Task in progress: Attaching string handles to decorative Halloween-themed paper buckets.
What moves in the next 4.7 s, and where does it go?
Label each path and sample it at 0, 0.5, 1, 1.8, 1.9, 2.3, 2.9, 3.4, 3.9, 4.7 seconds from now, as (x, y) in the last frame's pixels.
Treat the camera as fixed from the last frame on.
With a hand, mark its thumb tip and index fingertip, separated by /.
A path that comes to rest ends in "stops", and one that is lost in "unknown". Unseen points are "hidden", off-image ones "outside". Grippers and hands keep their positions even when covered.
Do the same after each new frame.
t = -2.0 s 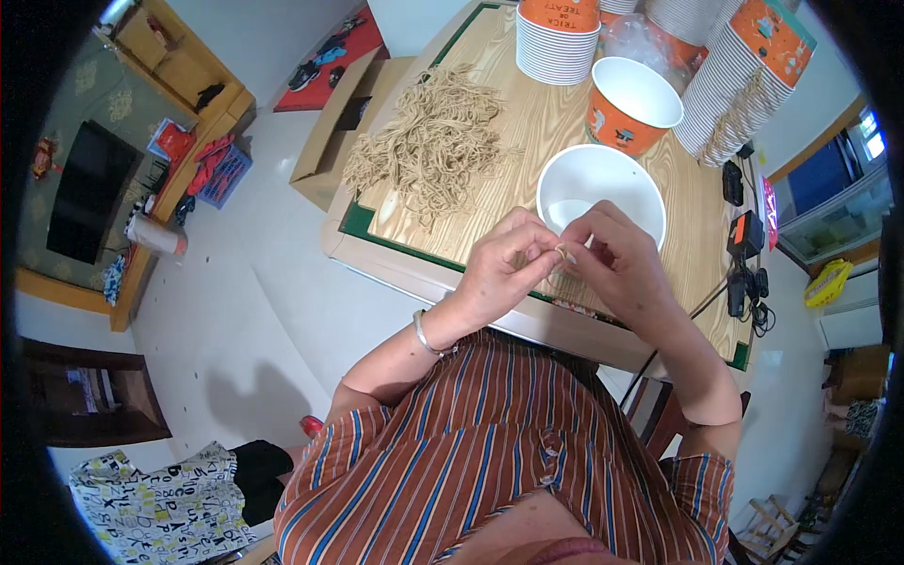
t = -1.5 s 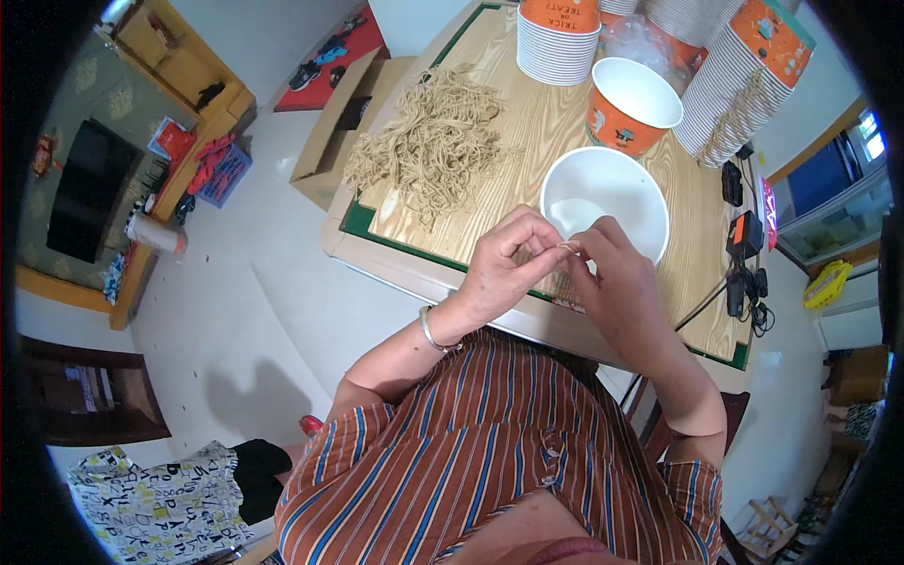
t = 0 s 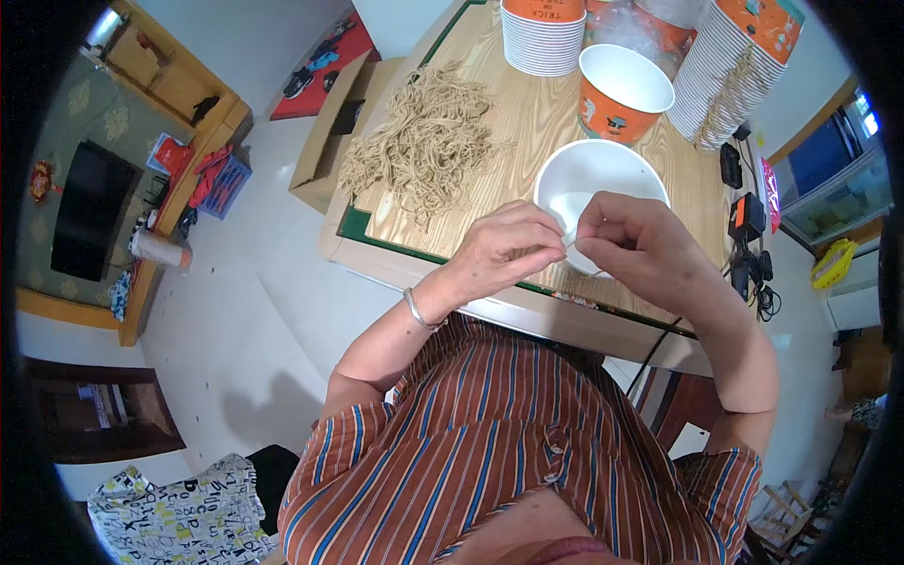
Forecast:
orange Halloween paper bucket with white interior: (600, 203) (595, 201) (593, 196) (585, 188) (583, 189) (573, 201) (598, 217) (604, 222) stops
piece of jute string: (571, 244) (579, 231) (597, 230) (629, 168) (627, 165) (644, 157) (629, 205) (633, 207) (590, 216) (597, 174)
left hand: (553, 257)/(556, 248) (555, 252)/(561, 245) (545, 240)/(552, 232) (550, 244)/(552, 236) (553, 248)/(555, 240) (601, 276)/(609, 253) (549, 278)/(566, 260) (567, 179)/(574, 174) (526, 162)/(535, 157) (509, 174)/(518, 168)
right hand: (586, 251)/(591, 249) (597, 228)/(602, 230) (644, 227)/(653, 222) (696, 119)/(701, 116) (684, 110)/(683, 112) (636, 29)/(624, 37) (599, 148)/(599, 162) (627, 157)/(624, 175) (614, 220)/(615, 216) (633, 179)/(633, 194)

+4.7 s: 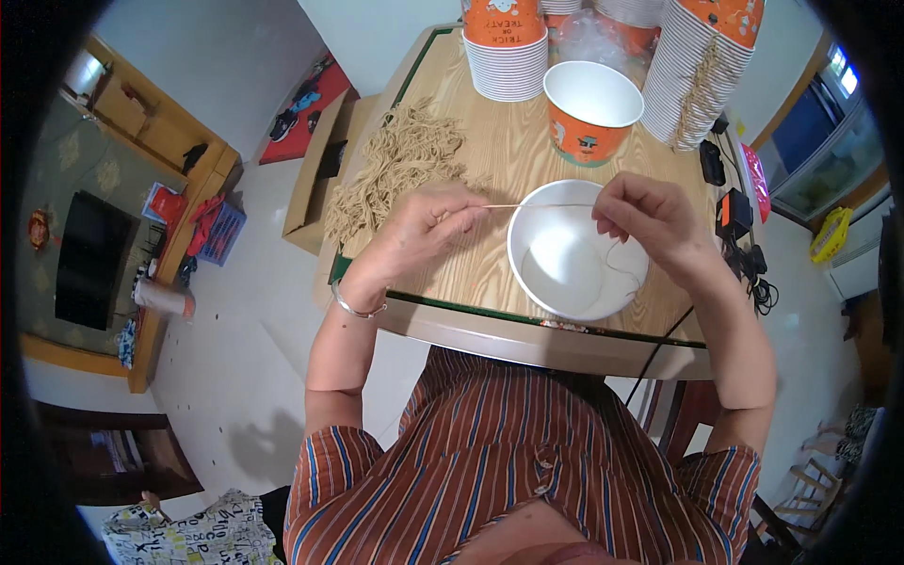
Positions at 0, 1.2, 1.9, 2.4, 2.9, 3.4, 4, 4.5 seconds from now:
piece of jute string: (565, 205) (563, 247) (568, 250) (561, 262) (548, 256) (538, 258) (535, 257) (530, 257)
left hand: (479, 215)/(488, 207) (512, 220)/(513, 209) (537, 199)/(524, 208) (526, 230)/(521, 242) (509, 233)/(508, 248) (505, 262)/(510, 252) stops
right hand: (601, 205)/(603, 219) (553, 230)/(558, 229) (561, 234)/(568, 235) (555, 257)/(557, 262) (552, 262)/(554, 266) (547, 262)/(548, 265) stops

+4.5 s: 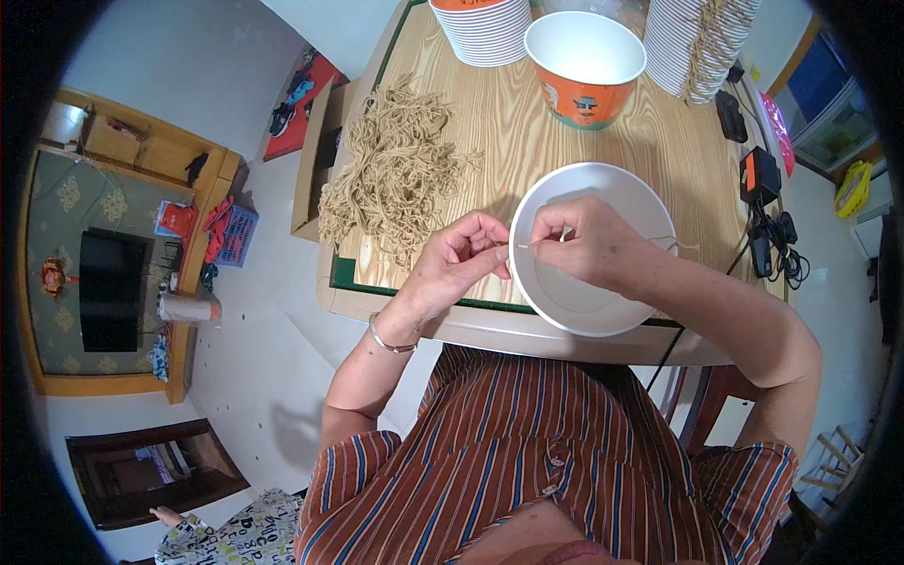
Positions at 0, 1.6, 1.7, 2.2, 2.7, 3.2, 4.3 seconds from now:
orange Halloween paper bucket with white interior: (592, 249) (591, 242) (590, 242) (594, 226) (602, 225) (598, 236) (603, 233)
piece of jute string: (528, 246) (534, 219) (534, 219) (549, 204) (558, 192) (545, 237) (553, 248)
left hand: (504, 251)/(509, 240) (518, 214)/(521, 200) (521, 212)/(524, 198) (547, 198)/(553, 192) (559, 194)/(568, 191) (523, 222)/(524, 203) (532, 277)/(543, 264)
right hand: (540, 252)/(543, 253) (545, 245)/(547, 240) (548, 243)/(550, 236) (558, 252)/(542, 226) (572, 263)/(567, 223) (548, 231)/(558, 240) (542, 229)/(549, 242)

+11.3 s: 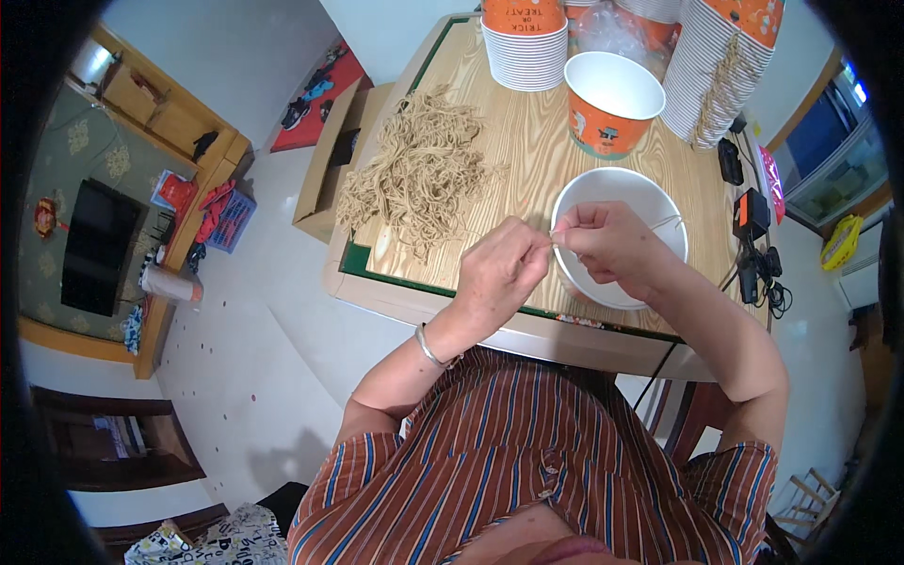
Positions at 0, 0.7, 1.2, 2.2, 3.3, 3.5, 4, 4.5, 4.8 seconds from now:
left hand: (540, 250)/(540, 244) (539, 247)/(539, 244) (539, 242)/(544, 239) (543, 245)/(548, 242) (552, 253)/(552, 239) (551, 252)/(551, 241) (542, 241)/(554, 238) (543, 238)/(552, 232) (541, 232)/(549, 227)

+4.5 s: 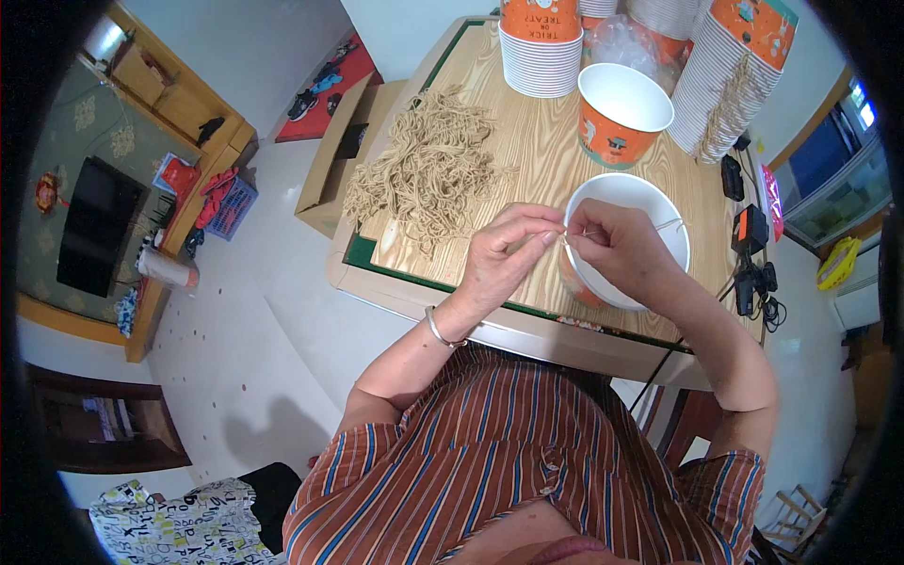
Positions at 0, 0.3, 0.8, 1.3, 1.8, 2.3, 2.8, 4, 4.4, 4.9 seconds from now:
orange Halloween paper bucket with white interior: (624, 243) (625, 242) (617, 240) (614, 243) (616, 246) (616, 240) (610, 240) (611, 257) (614, 258) (608, 264)
piece of jute string: (565, 233) (562, 227) (562, 222) (558, 231) (561, 231) (561, 219) (548, 227) (606, 217) (607, 192) (599, 193)
left hand: (552, 240)/(561, 234) (550, 233)/(558, 229) (551, 226)/(557, 220) (552, 224)/(558, 218) (559, 217)/(562, 213) (546, 214)/(551, 214) (541, 243)/(546, 223) (543, 256)/(538, 250) (547, 258)/(543, 253) (541, 242)/(534, 248)
right hand: (572, 241)/(578, 237) (569, 242)/(574, 237) (569, 238)/(571, 235) (561, 237)/(574, 231) (564, 240)/(578, 239) (569, 229)/(578, 233) (561, 229)/(572, 235) (639, 203)/(648, 199) (640, 169)/(651, 174) (611, 196)/(613, 202)

